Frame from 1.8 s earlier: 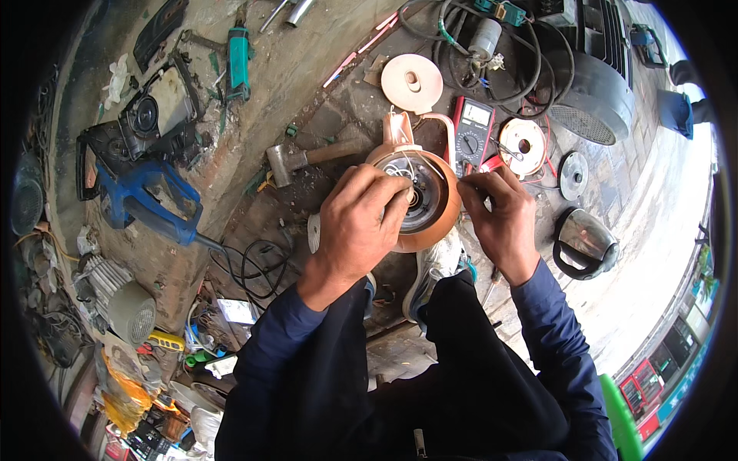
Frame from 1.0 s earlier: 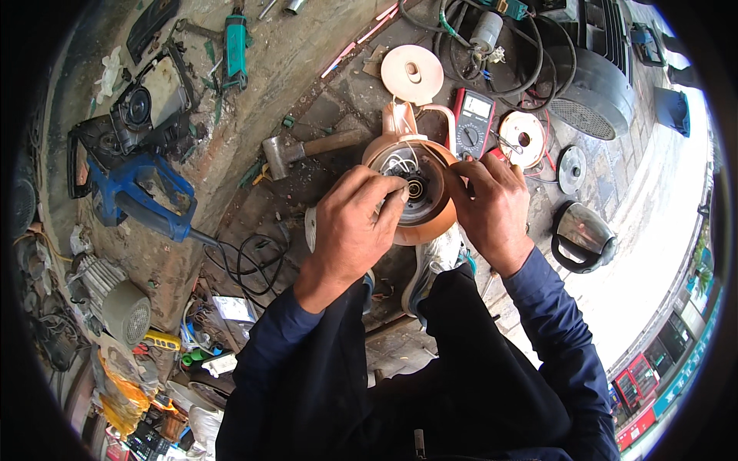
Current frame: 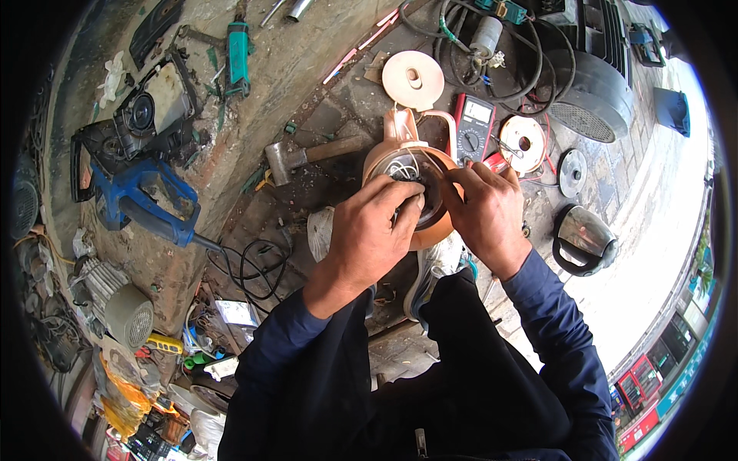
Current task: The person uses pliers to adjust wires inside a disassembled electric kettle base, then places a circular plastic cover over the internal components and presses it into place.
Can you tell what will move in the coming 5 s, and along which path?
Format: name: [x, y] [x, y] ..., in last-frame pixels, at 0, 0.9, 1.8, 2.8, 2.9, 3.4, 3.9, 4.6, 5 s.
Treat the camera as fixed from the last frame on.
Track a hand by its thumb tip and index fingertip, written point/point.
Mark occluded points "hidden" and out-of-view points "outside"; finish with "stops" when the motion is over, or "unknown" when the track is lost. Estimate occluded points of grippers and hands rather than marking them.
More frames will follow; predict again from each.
left hand: [417, 198]/[418, 186] [428, 192]/[423, 206] [428, 187]/[423, 184] [413, 231]/[409, 224] [413, 231]/[410, 224] [416, 231]/[411, 227] [416, 231]/[411, 227] [415, 226]/[411, 219] [421, 206]/[411, 191]
right hand: [445, 182]/[456, 186] [428, 173]/[433, 174] [429, 175]/[438, 170] [444, 160]/[458, 164] [444, 160]/[458, 164] [445, 162]/[458, 163] [445, 160]/[456, 163] [441, 160]/[454, 162] [439, 157]/[458, 162]

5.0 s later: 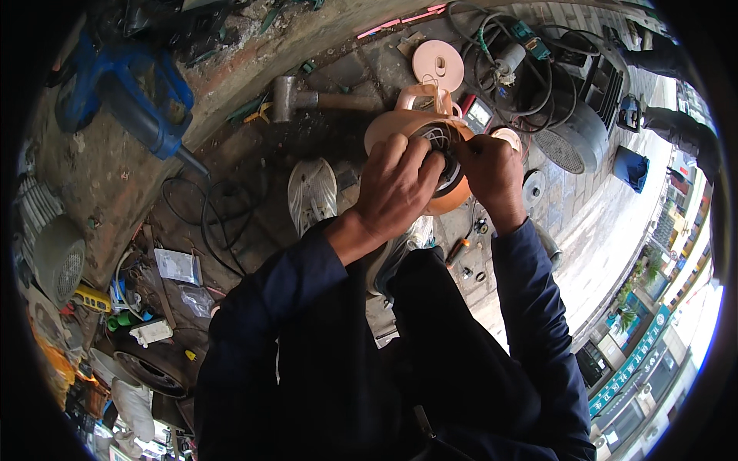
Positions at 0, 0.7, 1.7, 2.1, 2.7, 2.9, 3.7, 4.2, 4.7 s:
pink electric kettle body: [424, 156] [426, 156] [423, 153] [424, 155] [435, 160] [443, 161] [429, 160] stops
left hand: [433, 177]/[433, 161] [434, 174]/[430, 170] [435, 172]/[430, 169] [436, 179]/[431, 163] [427, 178]/[432, 159] [422, 170]/[428, 150] [421, 90]/[412, 89] [413, 85]/[407, 83] [423, 88]/[418, 85]
right hand: [456, 140]/[466, 149] [466, 143]/[477, 151] [463, 141]/[471, 149] [456, 147]/[462, 149] [487, 171]/[484, 172] [479, 168]/[475, 166] [447, 148]/[455, 148] [445, 153]/[456, 152] [441, 156]/[453, 152]

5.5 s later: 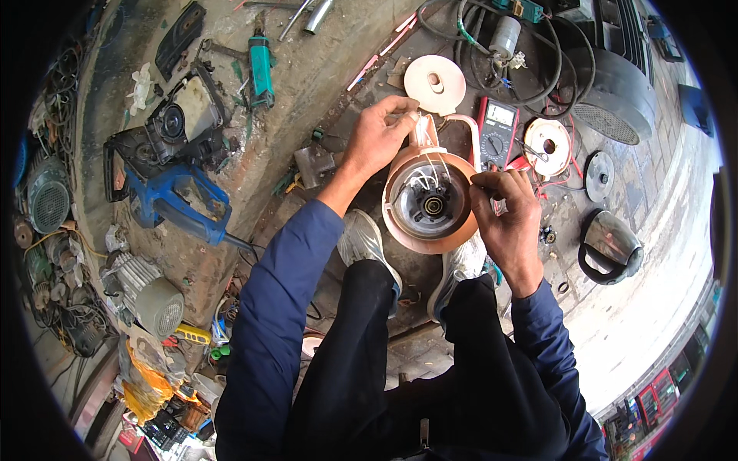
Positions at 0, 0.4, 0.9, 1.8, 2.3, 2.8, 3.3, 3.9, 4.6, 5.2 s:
pink electric kettle body: [430, 196] [429, 196] [432, 196] [436, 198] [435, 154] stops
round pink plastic base cover: [548, 146] [548, 146] [548, 146] [548, 146] [548, 146] [548, 146] [553, 146] [603, 170] [481, 206] [435, 218]
left hand: [415, 115]/[415, 106] [404, 111]/[405, 101] [389, 185]/[386, 164] [388, 195]/[386, 174] [364, 195]/[361, 176] [353, 199]/[350, 181] [355, 201]/[352, 183] [350, 198]/[347, 180] [477, 282]/[455, 216] [382, 251]/[383, 229]
right hand: [477, 191]/[479, 180] [478, 192]/[480, 179] [435, 223]/[441, 188] [433, 225]/[442, 190] [550, 212]/[550, 210] [552, 170]/[550, 174] [558, 170]/[554, 170] [592, 194]/[594, 202] [472, 277]/[486, 263] [508, 238]/[517, 226]

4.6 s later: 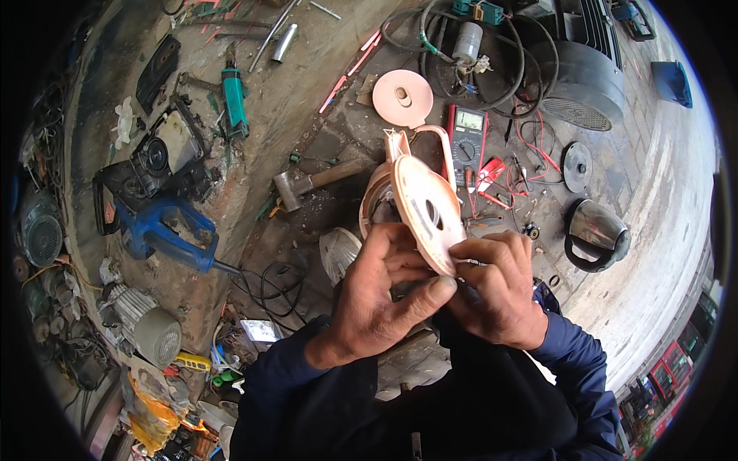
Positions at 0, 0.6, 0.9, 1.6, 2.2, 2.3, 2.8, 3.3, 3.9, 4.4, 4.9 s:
round pink plastic base cover: [429, 214] [404, 229] [408, 227] [407, 224] [407, 223] [406, 222] [404, 224] [403, 225] [430, 273] [428, 270] [421, 247]
left hand: [449, 286]/[425, 225] [361, 265]/[361, 244] [363, 257]/[364, 239] [357, 246]/[366, 231] [360, 242]/[367, 237] [360, 242]/[367, 239] [361, 243]/[366, 237] [362, 241]/[358, 226] [428, 317]/[435, 302] [422, 310]/[420, 293] [400, 273]/[395, 257]
right hand: [450, 281]/[460, 266] [483, 240]/[491, 228] [468, 231]/[467, 220] [469, 222]/[467, 216] [462, 218]/[460, 212] [461, 218]/[460, 213] [461, 220]/[460, 219] [459, 232]/[462, 232] [477, 250]/[477, 225] [478, 254]/[481, 236] [480, 240]/[485, 236]

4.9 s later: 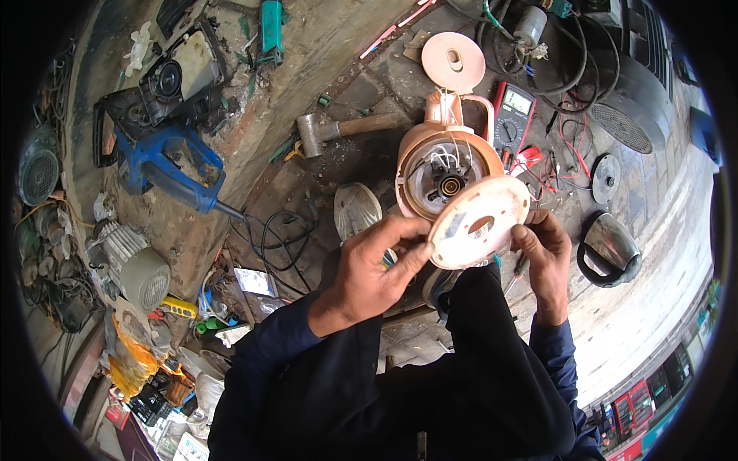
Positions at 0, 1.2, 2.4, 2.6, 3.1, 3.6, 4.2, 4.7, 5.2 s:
pink electric kettle body: [447, 168] [447, 168] [447, 168] [447, 168] [447, 168] [452, 130] [452, 130] [458, 131] [459, 130]
round pink plastic base cover: [480, 222] [451, 181] [449, 181] [449, 181] [450, 182] stops
left hand: [431, 246]/[429, 226] [395, 193]/[389, 175] [395, 192]/[384, 202] [397, 192]/[385, 201] [395, 186]/[381, 187] [418, 144]/[411, 136] [416, 143]/[410, 138] [412, 153]/[405, 146] [409, 160]/[400, 149]
right hand: [514, 226]/[517, 224] [502, 196]/[505, 195] [498, 179]/[505, 168] [497, 179]/[506, 168] [482, 203]/[489, 184] [455, 212]/[457, 193] [455, 208]/[459, 197] stops

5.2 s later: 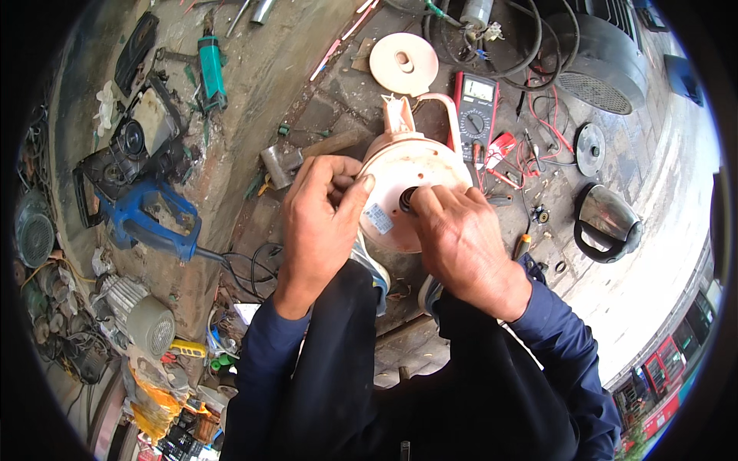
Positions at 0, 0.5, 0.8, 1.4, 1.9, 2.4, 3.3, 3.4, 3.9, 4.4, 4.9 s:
left hand: [365, 178]/[354, 168] [355, 180]/[344, 175] [354, 190]/[340, 185] [359, 187]/[348, 183] [357, 186]/[345, 185] [358, 192]/[348, 188] [360, 193]/[350, 187] [359, 193]/[350, 187] [361, 193]/[350, 185] [361, 193]/[352, 177] [367, 192]/[363, 168]
right hand: [419, 218]/[419, 211] [410, 231]/[413, 214] [416, 241]/[421, 225] [419, 229]/[421, 216] [410, 221]/[415, 211] [417, 226]/[415, 210] [420, 224]/[427, 213] [423, 229]/[427, 214] [434, 256]/[421, 215] [433, 255]/[417, 216] [434, 246]/[421, 214]

